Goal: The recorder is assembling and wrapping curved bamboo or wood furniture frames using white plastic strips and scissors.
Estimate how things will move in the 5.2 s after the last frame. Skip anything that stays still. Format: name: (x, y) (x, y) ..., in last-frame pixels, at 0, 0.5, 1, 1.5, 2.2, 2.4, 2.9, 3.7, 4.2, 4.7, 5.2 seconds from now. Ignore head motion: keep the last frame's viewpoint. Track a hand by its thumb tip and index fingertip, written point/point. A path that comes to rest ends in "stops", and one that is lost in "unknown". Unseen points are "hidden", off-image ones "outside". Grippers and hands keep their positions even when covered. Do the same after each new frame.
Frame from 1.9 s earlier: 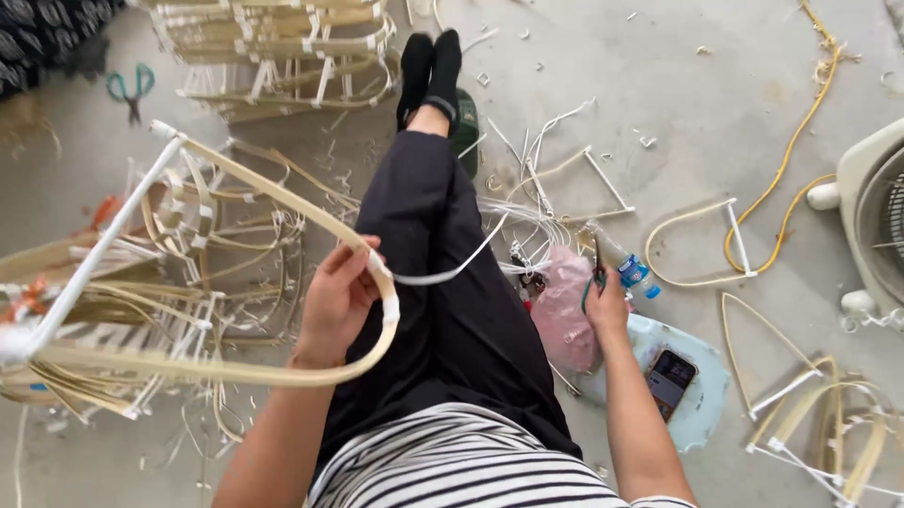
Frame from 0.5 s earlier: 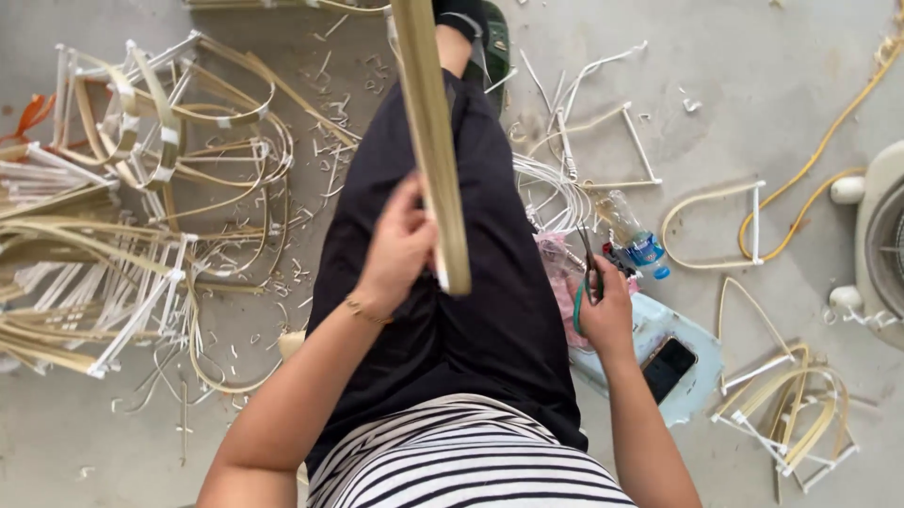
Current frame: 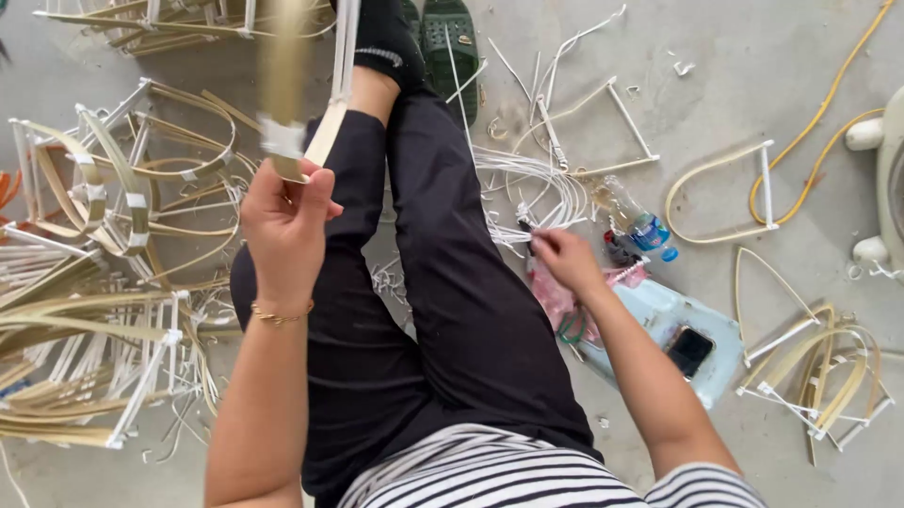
double U-shaped bamboo frame with white bindings: (304, 99) (391, 122) (404, 121) (456, 234) (430, 293) (434, 287) (430, 270) (440, 295) (434, 290) (433, 320) (445, 330)
white plastic strip: hidden hidden (496, 71) (732, 14) (479, 136) (628, 195) (384, 370) (493, 243) (505, 164) (419, 174) (527, 197)
left hand: (323, 172)/(318, 176) (342, 184)/(334, 174) (378, 177)/(356, 161) (400, 245)/(368, 256) (368, 241)/(381, 210) (363, 213)/(367, 186) (367, 199)/(364, 172) (369, 278)/(385, 265) (387, 261)/(395, 246) (403, 320)/(402, 336) (402, 343)/(431, 350)
right hand: (534, 244)/(535, 232) (470, 77)/(475, 66) (515, 72)/(507, 78) (534, 139)/(520, 127) (461, 191)/(449, 188) (437, 235)/(442, 206) (438, 217)/(447, 219) (466, 271)/(459, 270) (472, 261)/(463, 256) (459, 308)/(468, 298) (520, 301)/(514, 287)

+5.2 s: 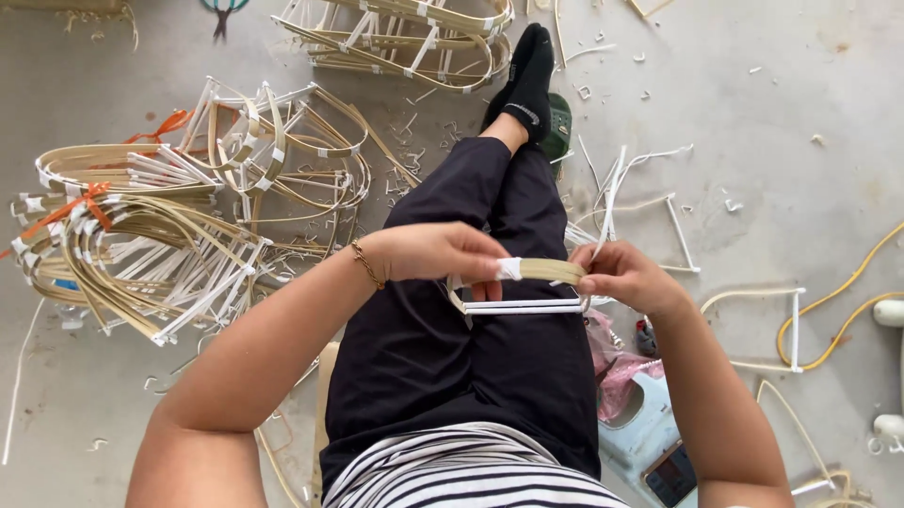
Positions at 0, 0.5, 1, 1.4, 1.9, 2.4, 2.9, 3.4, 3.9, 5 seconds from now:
double U-shaped bamboo frame with white bindings: (520, 282) (527, 288) (511, 294) (508, 293) (512, 283) (513, 285) (511, 286) (529, 296) (520, 296) (521, 314)
white plastic strip: (610, 205) (436, 231) (563, 196) (534, 198) (589, 310) (543, 365) (574, 293) (496, 184) (505, 319) (484, 377)
left hand: (500, 257)/(513, 280) (515, 301)/(507, 314) (494, 272)/(486, 288) (491, 272)/(478, 279) (501, 266)/(491, 264) (501, 288)/(505, 267) (502, 286)/(512, 263) (500, 301)/(504, 273) (491, 292)/(488, 280) (458, 298)/(471, 282)
right hand: (581, 287)/(577, 280) (547, 293)/(563, 293) (515, 296)/(518, 299) (515, 295)/(521, 296) (531, 301)/(538, 293) (506, 295)/(512, 304) (519, 293)/(527, 287) (496, 258)/(501, 268) (524, 253)/(528, 251) (485, 341)/(502, 339)

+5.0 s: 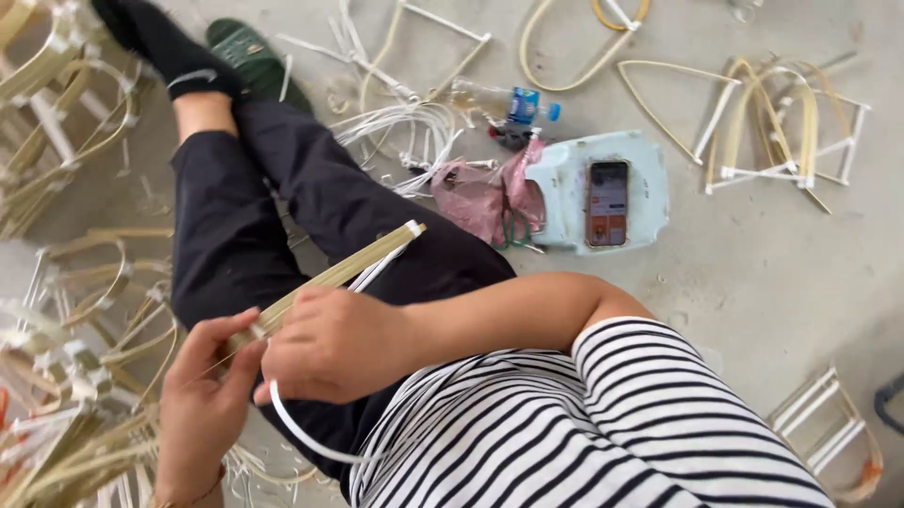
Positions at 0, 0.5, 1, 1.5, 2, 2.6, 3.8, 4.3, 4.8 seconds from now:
double U-shaped bamboo frame with white bindings: (332, 279) (284, 314) (266, 325) (290, 304) (289, 318) (290, 288) (260, 189) (115, 238) (203, 224)
white plastic strip: (304, 435) (154, 216) (151, 288) (322, 388) (150, 235) (303, 375) (221, 269) (172, 279) (178, 297)
left hand: (258, 346)/(253, 318) (289, 348)/(233, 321) (245, 355)/(218, 335) (263, 340)/(251, 323) (292, 357)/(245, 320) (256, 324)/(244, 308) (205, 304)/(201, 276) (199, 322)/(208, 304) (222, 316)/(241, 289)
right hand: (270, 408)/(287, 383) (187, 273)/(232, 287) (253, 267)/(271, 266) (299, 403)/(284, 385) (223, 281)/(265, 289) (291, 362)/(279, 364) (258, 190)/(242, 188) (197, 299)/(192, 297) (187, 310)/(179, 297)

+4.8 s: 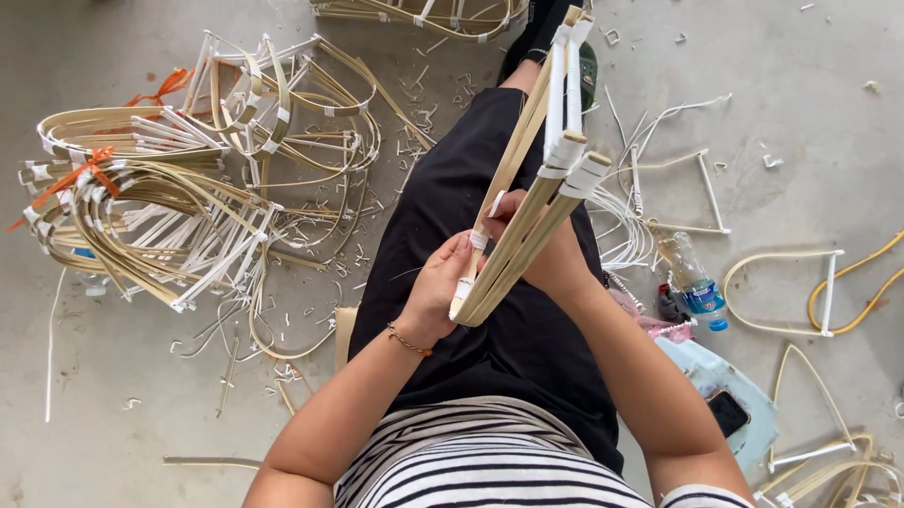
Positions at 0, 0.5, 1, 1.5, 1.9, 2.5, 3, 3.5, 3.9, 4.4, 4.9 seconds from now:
double U-shaped bamboo frame with white bindings: (530, 183) (513, 174) (531, 192) (533, 192) (612, 220) (488, 174) (447, 164) (430, 193) (431, 199) (443, 195) (409, 197)
green-handled scissors: hidden hidden hidden hidden hidden hidden hidden (622, 382) (622, 382) (616, 369) (649, 355)
white plastic strip: (494, 209) (500, 207) (506, 204) (493, 232) (512, 224) (492, 275) (497, 254) (505, 286) (494, 313) (510, 325) (548, 328)
left hand: (464, 236)/(490, 234) (464, 238)/(489, 236) (470, 233)/(497, 235) (477, 233)/(497, 238) (473, 225)/(498, 227) (494, 235)/(509, 229) (486, 233)/(496, 229) (491, 253)/(499, 248) (486, 234)/(503, 234) (514, 249)/(523, 245) (532, 249)/(539, 251)
right hand: (488, 220)/(494, 209) (491, 248)/(493, 230) (489, 227)/(501, 220) (491, 240)/(500, 236) (480, 256)/(491, 245) (503, 297)/(503, 273) (489, 299)/(483, 285) (512, 327)/(510, 338) (618, 358)/(624, 352) (589, 377)/(617, 382) (612, 348)/(649, 326)

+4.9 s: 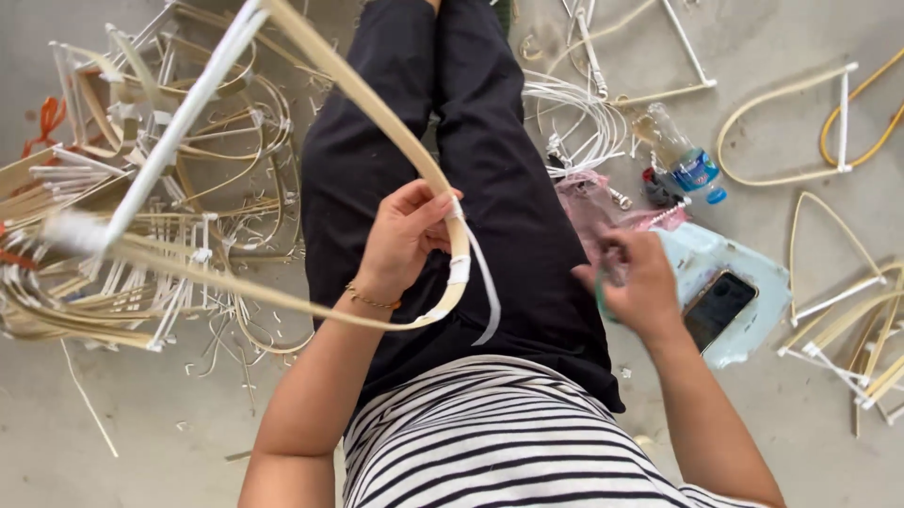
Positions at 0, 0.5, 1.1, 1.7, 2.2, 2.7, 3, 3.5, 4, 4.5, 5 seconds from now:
double U-shaped bamboo frame with white bindings: (275, 190) (388, 174) (362, 160) (478, 123) (448, 242) (449, 265) (428, 271) (402, 351) (370, 344) (445, 212) (490, 234)
green-handled scissors: (607, 279) (503, 267) (509, 274) hidden hidden (625, 224) stops
white plastic strip: (487, 282) (468, 184) (489, 175) hidden hidden hidden hidden hidden hidden hidden hidden
left hand: (445, 199)/(457, 197) (455, 213)/(463, 212) (463, 214)/(468, 211) (410, 205)/(405, 171) (358, 183)/(328, 144) (362, 208)/(339, 178) (356, 172)/(373, 160) (417, 217)/(427, 232) (420, 229)/(442, 194) (356, 272)/(305, 176) (428, 336)/(392, 259)
right hand: (583, 268)/(618, 232) (500, 263)/(507, 235) (499, 284)/(508, 253) (566, 199)/(585, 160) (539, 239)/(535, 200) (548, 255)/(543, 212) (546, 241)/(505, 217) (412, 196)/(410, 151) (428, 212)/(423, 129) (527, 182)/(516, 145) (535, 190)/(522, 158)

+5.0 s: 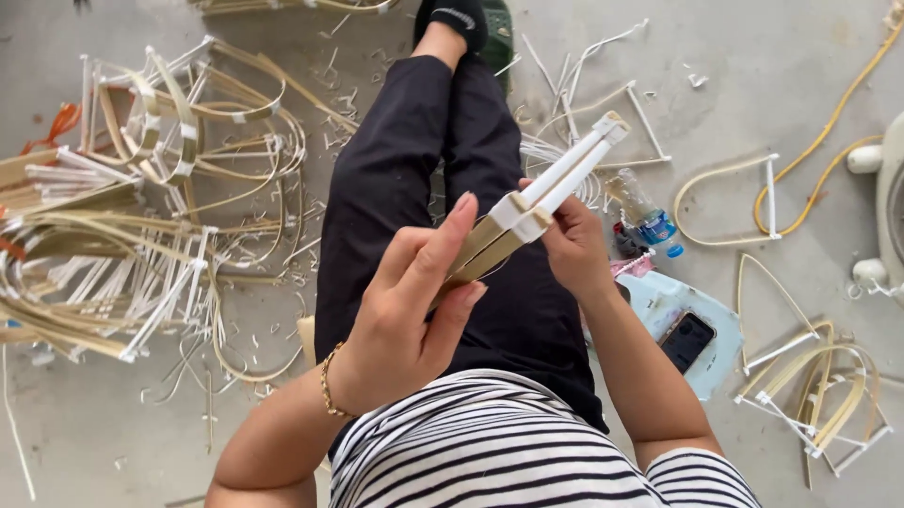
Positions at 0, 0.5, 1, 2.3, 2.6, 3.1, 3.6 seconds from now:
double U-shaped bamboo frame with white bindings: (523, 212) (418, 238) (46, 145) hidden hidden hidden hidden
single U-shaped bamboo frame with white crossbar: (726, 202) (726, 202) (726, 202) (726, 202) (726, 202) (738, 243) (744, 240)
left hand: (475, 283)/(464, 204) (351, 230)/(342, 210) (380, 242)/(335, 209) (350, 182)/(320, 155) (334, 182)/(306, 161) (346, 188)/(318, 167) (334, 179)/(308, 161)
right hand: (536, 212)/(526, 186) (530, 234)/(521, 218) (505, 246)/(495, 233) (606, 243)/(602, 237) (607, 254)/(609, 253) (641, 251)/(641, 258) (697, 261)/(696, 260)

